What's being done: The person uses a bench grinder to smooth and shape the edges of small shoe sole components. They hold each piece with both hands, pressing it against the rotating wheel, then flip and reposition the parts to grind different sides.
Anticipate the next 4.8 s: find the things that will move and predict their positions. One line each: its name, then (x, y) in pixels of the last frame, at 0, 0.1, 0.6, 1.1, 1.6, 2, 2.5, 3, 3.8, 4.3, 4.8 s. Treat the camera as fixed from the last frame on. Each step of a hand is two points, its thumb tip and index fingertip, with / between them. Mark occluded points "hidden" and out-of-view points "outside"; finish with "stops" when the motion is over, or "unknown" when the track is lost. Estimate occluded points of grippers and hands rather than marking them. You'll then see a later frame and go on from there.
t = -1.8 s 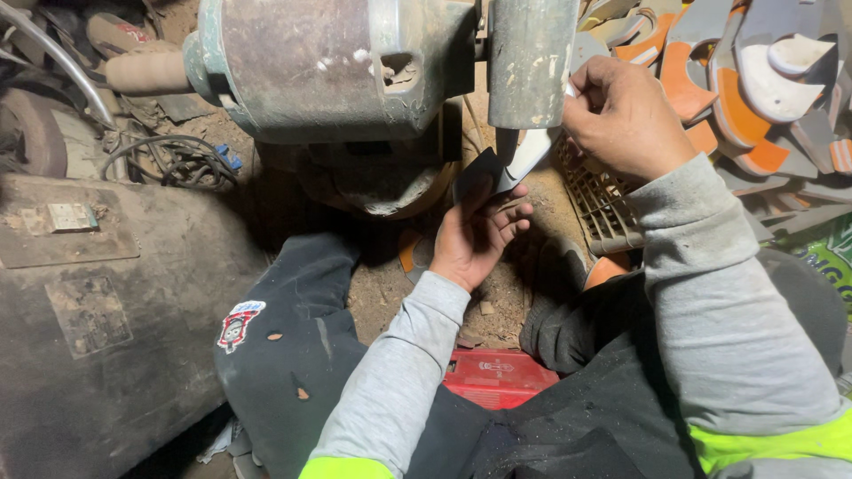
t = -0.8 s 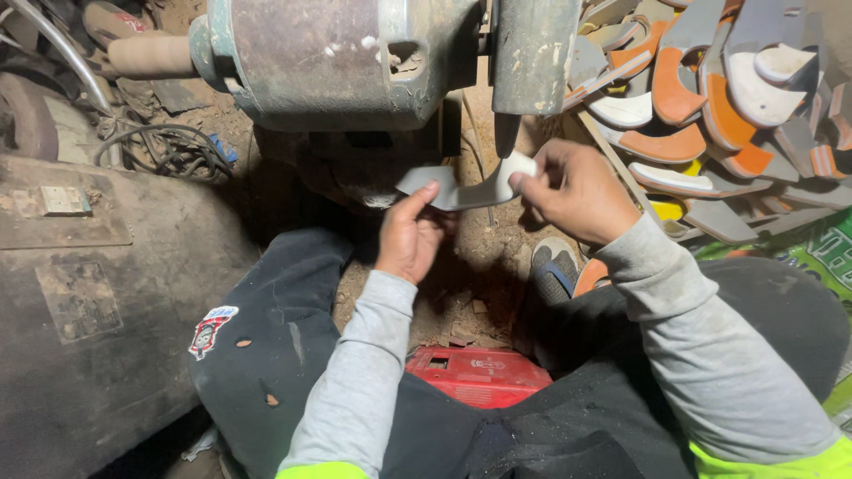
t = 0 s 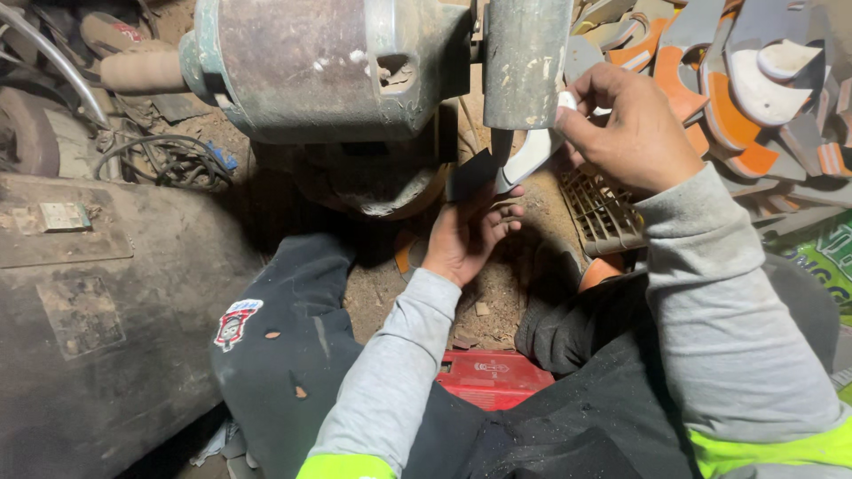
white and gray curved sole piece: (513, 169) (511, 168) (495, 176) (471, 203) (485, 184) (509, 164) (475, 193) (486, 188) (490, 177) (477, 193) (468, 199)
left hand: (478, 187)/(504, 180) (482, 184)/(507, 179) (455, 193)/(478, 185) (434, 195)/(444, 195) (461, 198)/(464, 188) (485, 177)/(502, 170) (441, 198)/(447, 194) (453, 192)/(462, 186) (456, 185)/(479, 177) (442, 193)/(456, 189) (441, 196)/(445, 195)
right hand: (556, 114)/(569, 114) (556, 110)/(570, 112) (533, 134)/(541, 130) (511, 204)/(530, 202) (543, 169)/(547, 156) (558, 113)/(568, 103) (516, 179)/(537, 171) (538, 164)/(547, 157) (538, 129)/(550, 137) (519, 165)/(540, 168) (516, 204)/(527, 197)

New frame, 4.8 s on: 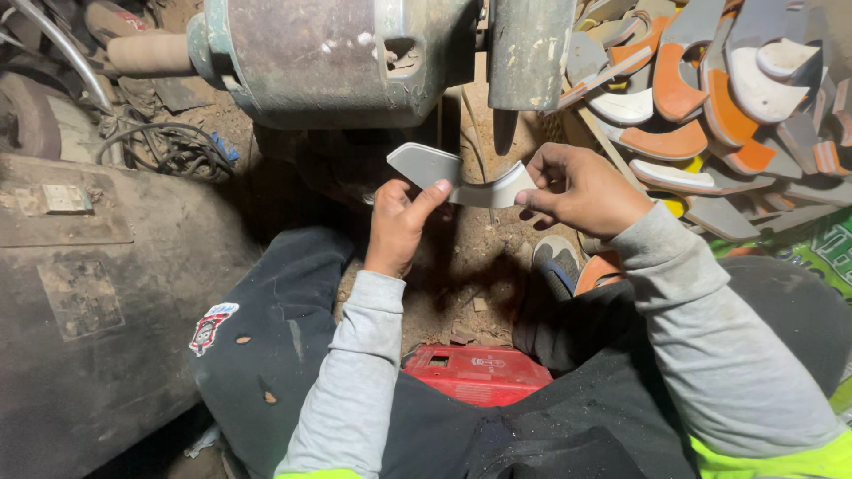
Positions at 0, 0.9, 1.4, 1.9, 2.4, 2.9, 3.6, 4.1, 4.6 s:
white and gray curved sole piece: (469, 192) (472, 198) (469, 203) (505, 209) (524, 213) (516, 201) (541, 184) (519, 148) (561, 215)
left hand: (442, 188)/(446, 187) (438, 193)/(450, 188) (454, 223)/(455, 200) (450, 208)/(441, 180) (490, 228)/(497, 249) (492, 232)/(504, 261) (560, 209)/(578, 219) (524, 164)/(532, 169) (590, 259)/(592, 256)
right hand: (517, 196)/(527, 190) (516, 187)/(530, 180) (536, 215)/(541, 190) (563, 192)/(574, 197) (571, 149)/(566, 178) (566, 177)/(605, 191) (536, 139)/(538, 104) (528, 97)/(553, 76) (567, 170)/(567, 154)

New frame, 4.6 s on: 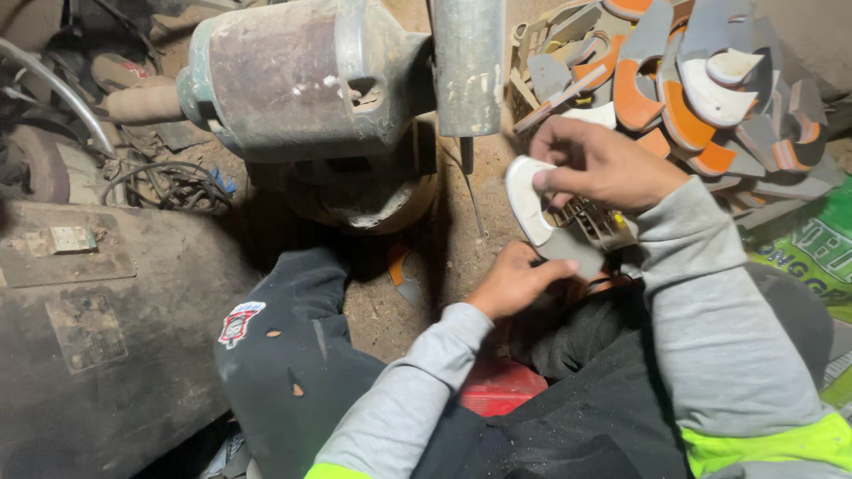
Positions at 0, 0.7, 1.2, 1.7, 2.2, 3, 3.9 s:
white and gray curved sole piece: (535, 226) (530, 217) (698, 93) (690, 97) stops
orange and gray curved sole piece: (401, 275) (401, 275) (401, 275) (401, 275) (399, 268) (486, 217) (538, 178)
left hand: (572, 266)/(576, 263) (480, 233)/(485, 218) (455, 286)/(454, 272) (358, 262)/(354, 259) (419, 266)/(394, 265) (508, 237)/(473, 207) (570, 219)/(578, 224)
right hand: (538, 183)/(538, 168) (547, 231)/(545, 221) (701, 131)/(720, 94) (592, 170)/(597, 154) (519, 220)/(538, 206) (495, 214)/(516, 195) (507, 134)/(506, 133)

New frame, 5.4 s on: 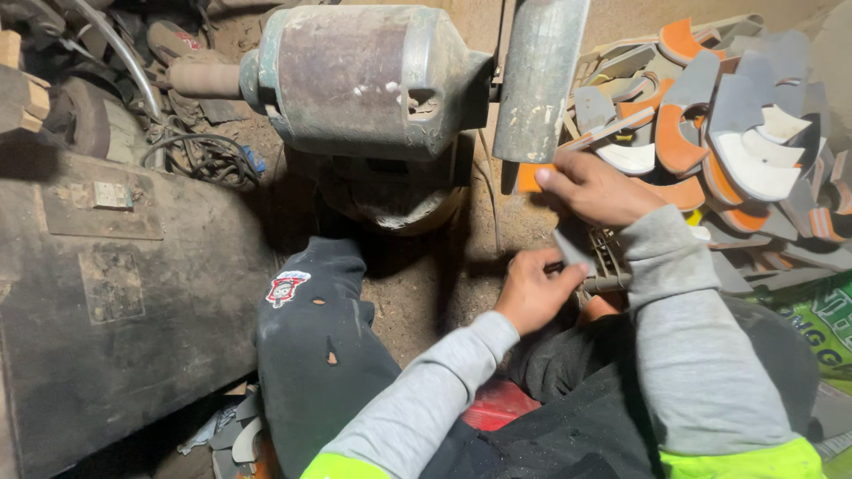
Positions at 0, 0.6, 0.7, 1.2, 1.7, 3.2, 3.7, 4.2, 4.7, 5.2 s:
orange and gray curved sole piece: (562, 213) (561, 212) (568, 212) (553, 223) (556, 218) (524, 210) (522, 205) (522, 196) (523, 214) (539, 216)
left hand: (582, 267)/(581, 264) (551, 266)/(545, 251) (569, 271)/(554, 247) (594, 268)/(589, 242) (587, 272)/(592, 248) (525, 240)/(535, 245) (520, 230)/(530, 237) (521, 218)/(531, 224) (521, 241)/(530, 249) (571, 271)/(565, 261)
right hand: (541, 173)/(537, 170) (556, 190)/(552, 180) (548, 192)/(550, 175) (541, 218)/(544, 190) (534, 206)/(545, 182) (532, 167)/(536, 150) (532, 159)/(534, 147) (526, 149)/(533, 137) (524, 168)/(535, 150) (534, 199)/(541, 178)

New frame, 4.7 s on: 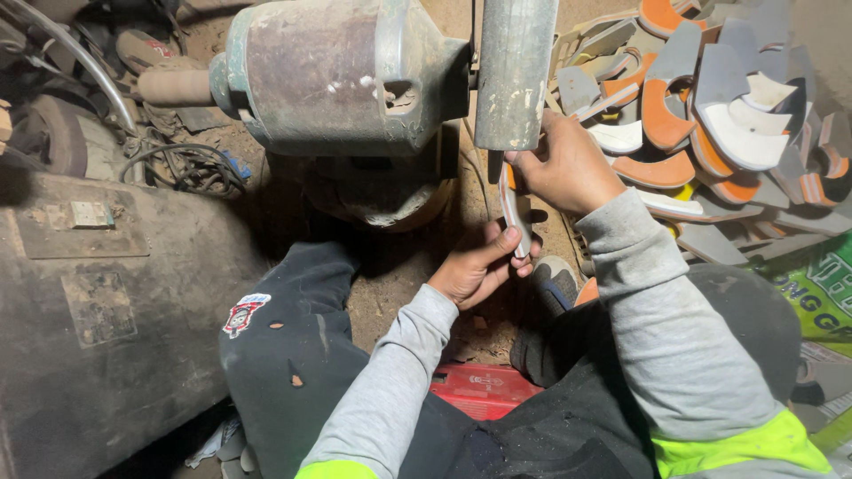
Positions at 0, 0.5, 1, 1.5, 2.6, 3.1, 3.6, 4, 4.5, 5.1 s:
orange and gray curved sole piece: (513, 202) (528, 202) (556, 217) (543, 209) (515, 180) (515, 182) (546, 230) (549, 234) (550, 233) (551, 221)
left hand: (513, 230)/(522, 237) (565, 256)/(559, 246) (566, 265)/(539, 246) (576, 258)/(570, 236) (509, 201)/(527, 202) (509, 208)/(526, 207) (571, 284)/(557, 257) (559, 279)/(542, 265) (562, 285)/(544, 269) (567, 279)/(535, 262)
right hand: (511, 155)/(520, 136) (523, 186)/(529, 164) (571, 205)/(551, 186) (544, 196)/(533, 177) (512, 143)/(521, 119) (507, 143)/(515, 122) (551, 215)/(540, 188) (558, 217)/(538, 191) (570, 211)/(533, 189) (534, 209)/(561, 190)

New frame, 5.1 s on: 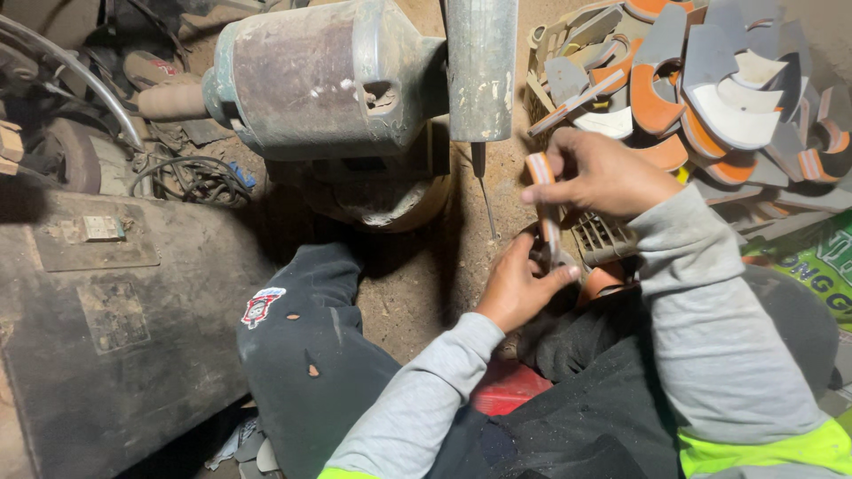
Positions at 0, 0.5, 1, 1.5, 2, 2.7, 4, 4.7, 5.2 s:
orange and gray curved sole piece: (547, 213) (536, 203) (514, 169) (509, 163) (511, 174) (509, 172) (519, 189) (509, 166) (513, 184)
left hand: (567, 270)/(535, 255) (592, 247)/(601, 228) (593, 200)/(608, 187) (589, 203)/(605, 191) (550, 224)/(565, 197) (513, 194)/(517, 188) (544, 219)/(552, 219) (520, 185)/(530, 186) (534, 208)/(551, 214)
right hand: (527, 201)/(554, 181) (521, 194)/(534, 149) (518, 179)/(534, 153) (516, 172)/(541, 154) (513, 151)/(524, 136) (507, 118)/(524, 114) (514, 143)/(531, 155) (509, 111)/(527, 118) (505, 134)/(526, 135)

